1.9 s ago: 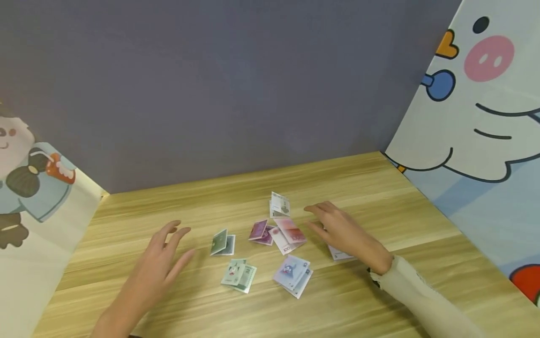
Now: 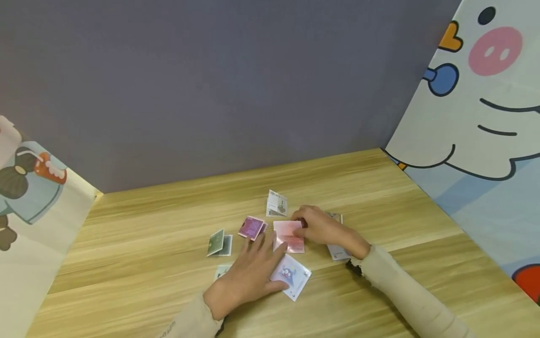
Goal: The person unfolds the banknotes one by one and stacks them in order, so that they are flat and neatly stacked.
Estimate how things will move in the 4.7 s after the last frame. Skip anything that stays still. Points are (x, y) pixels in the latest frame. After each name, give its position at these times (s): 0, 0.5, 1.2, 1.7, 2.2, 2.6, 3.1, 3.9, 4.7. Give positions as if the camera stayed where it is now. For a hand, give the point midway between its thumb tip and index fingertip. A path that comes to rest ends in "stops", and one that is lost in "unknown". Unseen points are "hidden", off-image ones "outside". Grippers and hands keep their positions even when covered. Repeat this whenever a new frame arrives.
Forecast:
pink 100 banknote: (289, 236) (294, 219) (278, 257) (272, 281) (275, 270) (275, 261) (270, 264) (276, 268) (277, 270)
blue 10 banknote: (292, 277) (286, 261) (283, 252) stops
folded magenta banknote: (252, 228) (244, 216) stops
left hand: (290, 266) (280, 250) (264, 250) (261, 278) (265, 270) (264, 267) (266, 267) (271, 270) (257, 267)
right hand: (294, 230) (300, 213) (284, 252) (284, 277) (281, 260) (282, 242) (281, 265) (275, 249) (299, 259)

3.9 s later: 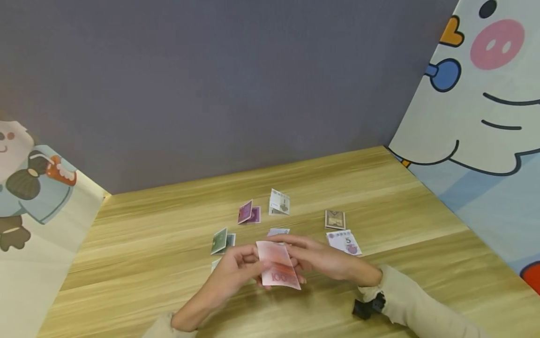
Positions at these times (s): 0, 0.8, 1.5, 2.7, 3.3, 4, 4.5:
pink 100 banknote: (278, 265) (278, 266) (287, 269) (289, 283) stops
left hand: (273, 267) (258, 264) (255, 278) (279, 303) (278, 305) (277, 302) (275, 298)
right hand: (276, 246) (300, 255) (306, 253) (300, 266) (302, 265) (302, 273) (300, 271)

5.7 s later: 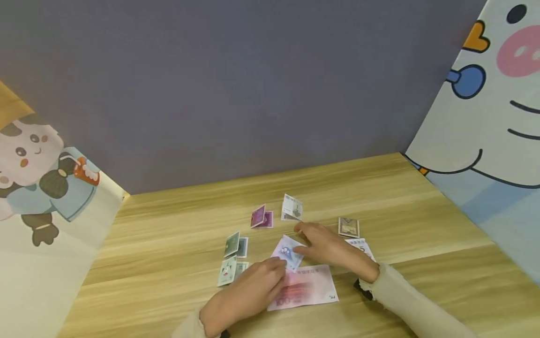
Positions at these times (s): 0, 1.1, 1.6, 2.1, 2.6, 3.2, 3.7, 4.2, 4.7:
blue 10 banknote: (288, 253) (288, 250) (290, 241) (284, 252) (281, 243) (279, 260) (281, 254) (282, 252) (290, 271)
left hand: (288, 282) (289, 285) (278, 242) (277, 249) (269, 241) (278, 241) (279, 242) (264, 237) (267, 268)
right hand: (297, 241) (295, 245) (295, 232) (289, 238) (295, 236) (287, 246) (288, 247) (305, 241) (322, 263)

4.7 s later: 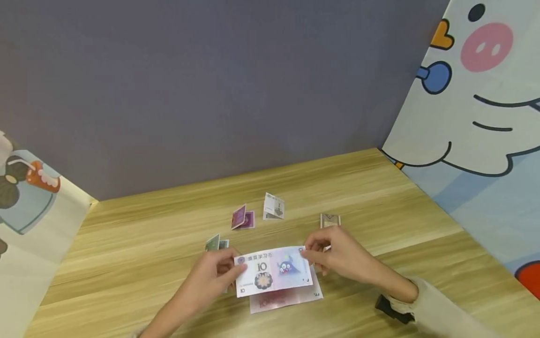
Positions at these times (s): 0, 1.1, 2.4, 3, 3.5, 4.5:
blue 10 banknote: (273, 271) (281, 269) (279, 266) (279, 262) (279, 262) (284, 254)
left hand: (249, 270) (259, 264) (267, 288) (265, 279) (266, 280) (290, 265)
right hand: (305, 261) (307, 261) (296, 269) (295, 270) unknown

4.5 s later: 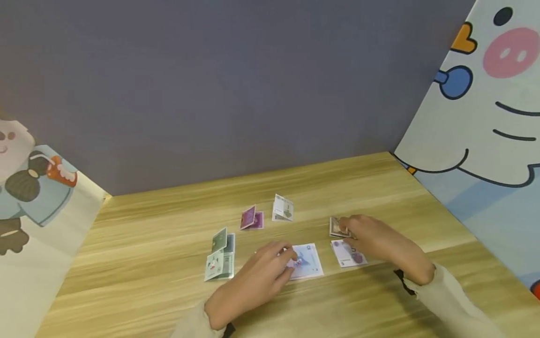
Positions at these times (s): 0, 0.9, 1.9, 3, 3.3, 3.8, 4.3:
white and purple 5 banknote: (348, 253) (347, 256) (347, 246) (296, 245) (282, 247) (282, 246) (280, 253)
left hand: (299, 268) (348, 294) (342, 272) (287, 241) (272, 242) (272, 241) (277, 243)
right hand: (344, 240) (349, 241) (344, 238) (305, 235) (296, 238) (285, 230) (278, 231)

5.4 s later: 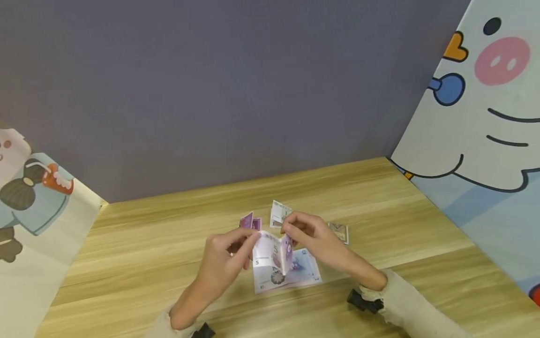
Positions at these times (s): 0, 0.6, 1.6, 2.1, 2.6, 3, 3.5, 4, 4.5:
white and purple 5 banknote: (275, 252) (279, 246) (285, 269) (286, 271) (286, 271) (286, 271) (285, 275) stops
left hand: (261, 240) (252, 244) (263, 269) (263, 271) (263, 269) (267, 276) (276, 290) stops
right hand: (285, 230) (299, 232) (299, 257) (299, 260) (298, 261) (296, 260) (293, 263) (293, 269) (294, 281)

